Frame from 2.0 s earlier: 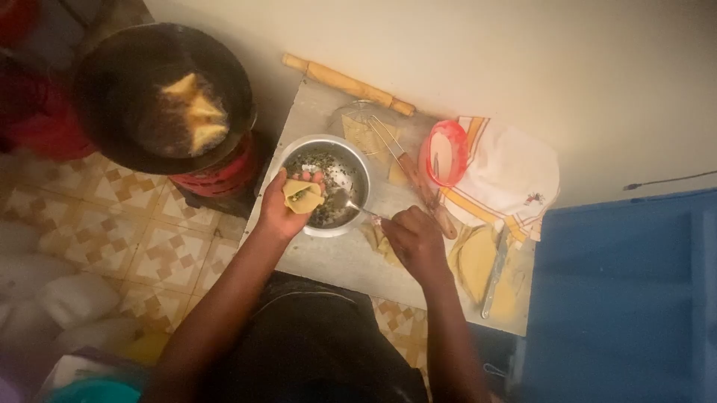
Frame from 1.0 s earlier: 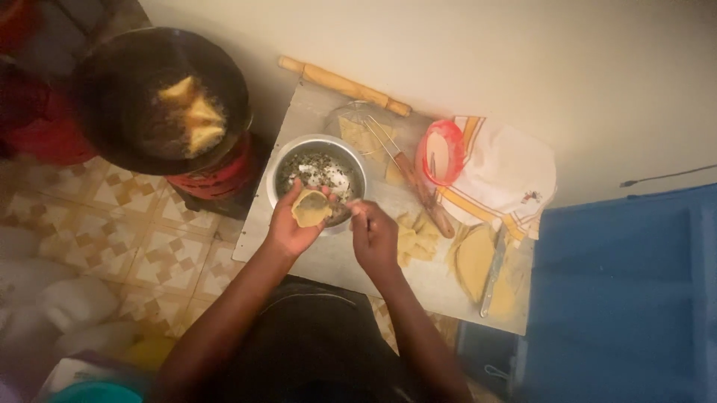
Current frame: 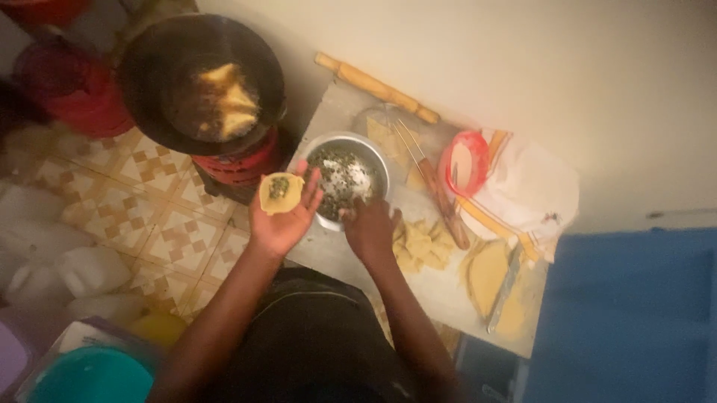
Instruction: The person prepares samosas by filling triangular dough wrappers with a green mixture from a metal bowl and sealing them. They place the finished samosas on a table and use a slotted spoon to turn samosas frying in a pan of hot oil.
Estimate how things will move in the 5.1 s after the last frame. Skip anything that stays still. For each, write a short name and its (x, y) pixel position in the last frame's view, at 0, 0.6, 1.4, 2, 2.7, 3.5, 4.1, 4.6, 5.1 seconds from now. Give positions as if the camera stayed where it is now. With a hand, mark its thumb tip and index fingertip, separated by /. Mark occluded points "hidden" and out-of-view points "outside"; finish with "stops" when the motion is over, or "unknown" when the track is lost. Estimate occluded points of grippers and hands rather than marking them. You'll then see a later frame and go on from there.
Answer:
samosa dough wrapper: (280, 193) (323, 215) (344, 205) (350, 207) (350, 209) (339, 212) (356, 229) (395, 249) (445, 270)
left hand: (264, 175)/(290, 168) (322, 190)/(347, 195) (335, 202)/(342, 184) (336, 216)/(344, 195) (334, 230)/(345, 205) (332, 222)/(334, 199) (347, 240)/(353, 223) (378, 260)/(386, 242) (411, 275)/(412, 250)
right hand: (344, 214)/(355, 200) (333, 210)/(334, 194) (336, 208)/(346, 199) (345, 208)/(348, 190) (348, 211)/(349, 182) (333, 227)/(350, 203) (352, 244)/(362, 215) (381, 262)/(390, 245) (437, 282)/(444, 273)

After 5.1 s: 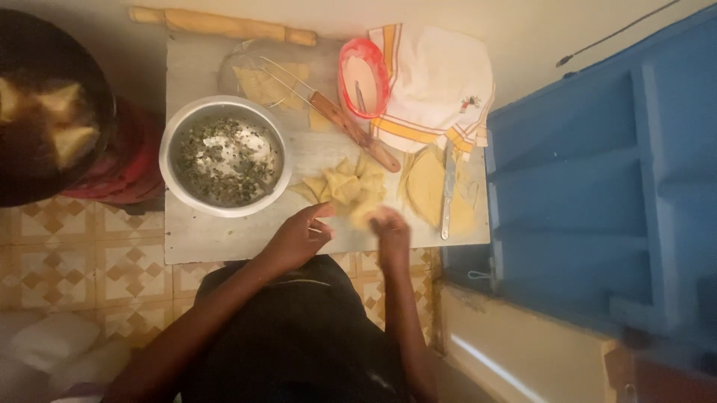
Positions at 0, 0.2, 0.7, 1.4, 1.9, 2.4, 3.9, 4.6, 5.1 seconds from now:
metal spoon: hidden hidden hidden hidden hidden hidden hidden (260, 184) (220, 203)
samosa dough wrapper: (366, 213) (398, 198) hidden hidden hidden hidden (391, 207) stops
samosa dough wrapper: (320, 120) (320, 120) hidden hidden hidden (311, 126) (179, 237) (183, 233) (185, 236)
left hand: (334, 232)/(330, 204) (314, 232)/(317, 213) (177, 269)/(183, 255) (182, 259)/(192, 248) (193, 252)/(204, 243) (178, 258)/(191, 248) (155, 227)/(168, 210) (146, 219)/(176, 197) (155, 220)/(179, 200)
right hand: (372, 222)/(378, 209) (399, 210)/(405, 199) (320, 121)/(329, 133) (317, 124)/(318, 117) (324, 126)/(325, 121) (313, 117)/(317, 111) (267, 187)/(271, 191) (281, 188)/(284, 183) (240, 205)/(237, 202)

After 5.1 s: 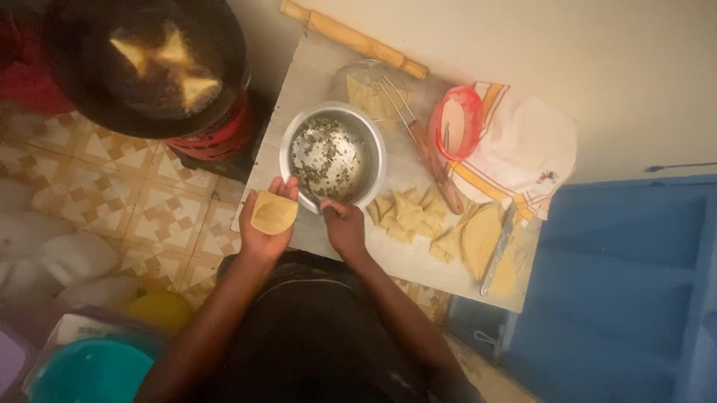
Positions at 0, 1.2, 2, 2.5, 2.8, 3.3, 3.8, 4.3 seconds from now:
metal spoon: (316, 196) (307, 213) (298, 237) (304, 237) (322, 197) (316, 188) stops
samosa dough wrapper: (272, 213) (287, 194) (274, 212) (259, 214) (252, 211) (263, 217) (284, 237) (290, 214)
left hand: (253, 190)/(276, 179) (264, 174)/(276, 174) (239, 176)/(267, 181) (220, 182)/(252, 179) (217, 185)/(240, 175) (237, 189)/(260, 172) (273, 197)/(303, 194) (273, 214)/(286, 195)
right hand: (328, 202)/(323, 198) (322, 224)/(318, 218) (322, 260)/(318, 265) (346, 257)/(331, 247) (339, 216)/(326, 198) (303, 217)/(295, 202) (293, 226)/(294, 201) (296, 223)/(306, 200)

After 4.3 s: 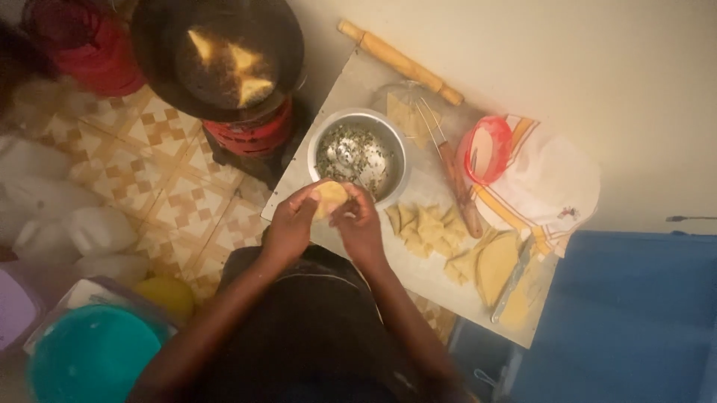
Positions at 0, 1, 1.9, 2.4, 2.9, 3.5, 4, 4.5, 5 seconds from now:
samosa dough wrapper: (328, 199) (341, 208) (326, 211) (265, 221) (241, 227) (218, 244) (212, 250) stops
wire skimmer with wooden handle: (443, 148) (443, 148) (443, 148) (446, 150) (454, 88) (266, 64) (222, 98) (230, 88) (232, 106)
left hand: (316, 194)/(328, 180) (327, 215)/(337, 187) (317, 211)/(329, 192) (260, 222)/(266, 204) (243, 225)/(246, 221) (218, 236)/(223, 235) (213, 244)/(219, 242) stops
right hand: (331, 209)/(343, 191) (330, 212)/(347, 177) (336, 224)/(346, 178) (465, 203)/(469, 210) (443, 180)/(456, 177) (283, 129)/(280, 133) (258, 129)/(258, 132) (266, 166)/(269, 159) (281, 193)/(293, 168)

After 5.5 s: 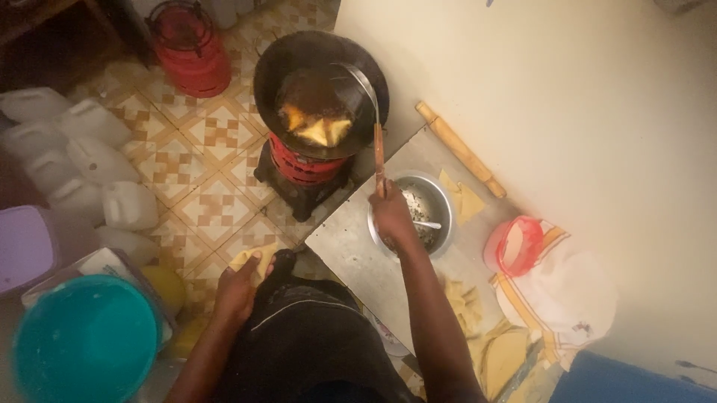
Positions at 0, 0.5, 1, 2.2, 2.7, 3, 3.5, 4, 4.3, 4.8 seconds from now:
samosa dough wrapper: (255, 261) (257, 260) (271, 261) (349, 246) (399, 245) (427, 264) (447, 313) (469, 334) (473, 338) (500, 325)
wire skimmer with wooden handle: (378, 128) (370, 133) (355, 149) (491, 216) (478, 226) (485, 231) stops
left hand: (259, 256)/(261, 256) (260, 256)/(263, 257) (274, 255)/(276, 259) (343, 242)/(343, 229) (389, 242)/(383, 230) (411, 271)/(399, 259) (432, 318)/(435, 303) (455, 339)/(457, 335) (454, 340)/(450, 338) (390, 285)/(388, 282)
right hand: (372, 196)/(385, 183) (371, 210)/(379, 192) (368, 230)/(376, 209) (492, 295)/(509, 275) (482, 291)/(499, 281) (477, 295)/(470, 287) (428, 319)/(426, 313) (445, 335)/(449, 328) (457, 348)/(462, 343) (478, 315)/(481, 313)

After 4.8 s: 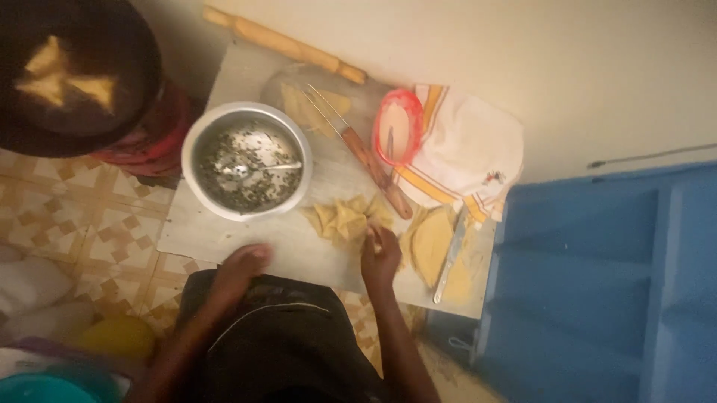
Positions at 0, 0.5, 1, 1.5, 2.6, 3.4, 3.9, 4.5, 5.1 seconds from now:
metal spoon: (267, 168) (267, 168) (267, 168) (267, 168) (267, 168) (267, 168) (265, 170) (270, 185) (276, 201)
samosa dough wrapper: (373, 238) (363, 248) (354, 259) (344, 269) (344, 269) (344, 269) hidden hidden hidden
samosa dough wrapper: hidden hidden hidden (319, 188) (246, 197) (199, 235) (184, 222) (191, 204) (186, 213)
left hand: (262, 250)/(267, 244) (153, 271)/(165, 265) (144, 273)/(155, 265) (220, 232)/(226, 222) (241, 217)/(246, 213) (176, 213)/(208, 201) (153, 201)/(179, 186) (156, 185)/(189, 168) (144, 183)/(193, 173)
right hand: (366, 231)/(370, 226) (332, 139)/(330, 144) (323, 143)/(327, 144) (337, 174)/(334, 176) (256, 215)/(255, 196) (199, 230)/(194, 220) (282, 168)/(284, 175) (235, 189)/(240, 189) (283, 208)/(287, 213)

